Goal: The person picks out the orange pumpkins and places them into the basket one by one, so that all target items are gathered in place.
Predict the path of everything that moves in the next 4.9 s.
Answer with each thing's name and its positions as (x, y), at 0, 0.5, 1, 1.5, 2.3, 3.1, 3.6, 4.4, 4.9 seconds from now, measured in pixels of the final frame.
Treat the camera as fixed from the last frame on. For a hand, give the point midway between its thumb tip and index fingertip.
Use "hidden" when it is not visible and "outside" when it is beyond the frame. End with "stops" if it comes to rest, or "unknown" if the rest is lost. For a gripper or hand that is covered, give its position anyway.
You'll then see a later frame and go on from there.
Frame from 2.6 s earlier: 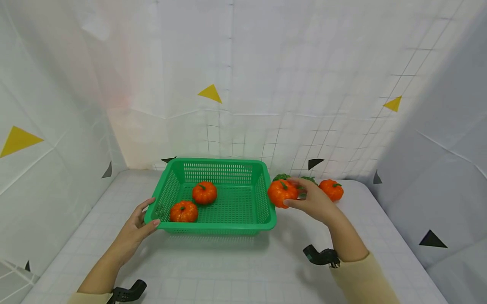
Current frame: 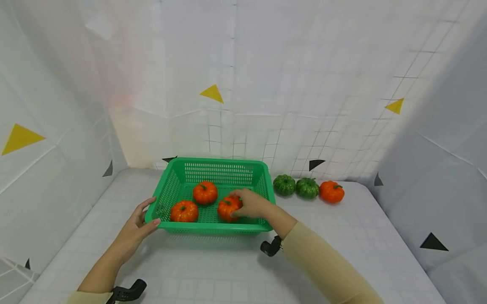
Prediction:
right hand: (234, 206) (234, 206) (235, 206) (234, 206) (240, 197) (270, 190) (291, 191) (327, 190) (338, 192)

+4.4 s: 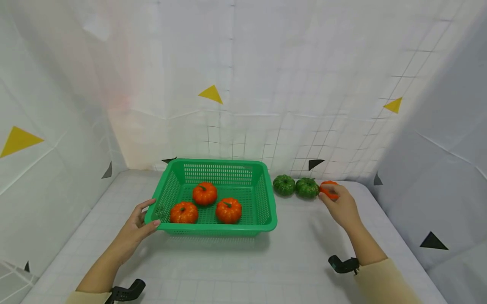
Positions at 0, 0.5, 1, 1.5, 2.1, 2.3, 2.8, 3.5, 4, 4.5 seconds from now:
orange pumpkin: (330, 191) (330, 191) (330, 191) (330, 191) (331, 192) (331, 192) (332, 191) (332, 189) (327, 188) (319, 186)
right hand: (327, 190) (338, 191) (345, 191) (345, 189) (342, 188) (342, 189) (343, 188) (342, 185) (337, 184) (327, 182)

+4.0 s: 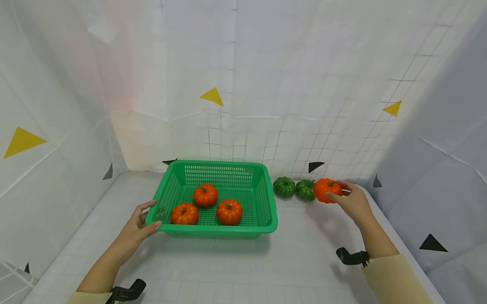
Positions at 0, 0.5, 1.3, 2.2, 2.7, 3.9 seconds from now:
orange pumpkin: (327, 190) (319, 188) (294, 185) (264, 181) (252, 182) (240, 186)
right hand: (337, 186) (328, 184) (303, 180) (273, 176) (259, 176) (244, 180)

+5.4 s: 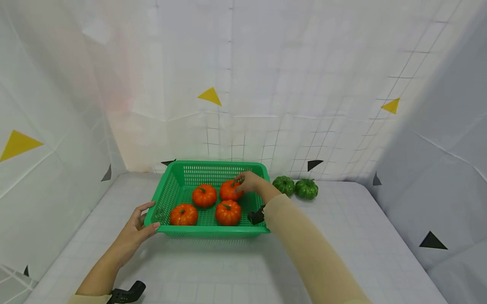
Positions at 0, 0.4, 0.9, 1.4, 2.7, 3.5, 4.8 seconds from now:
right hand: (238, 187) (238, 187) (238, 186) (240, 180) (261, 185) (291, 195) (333, 206)

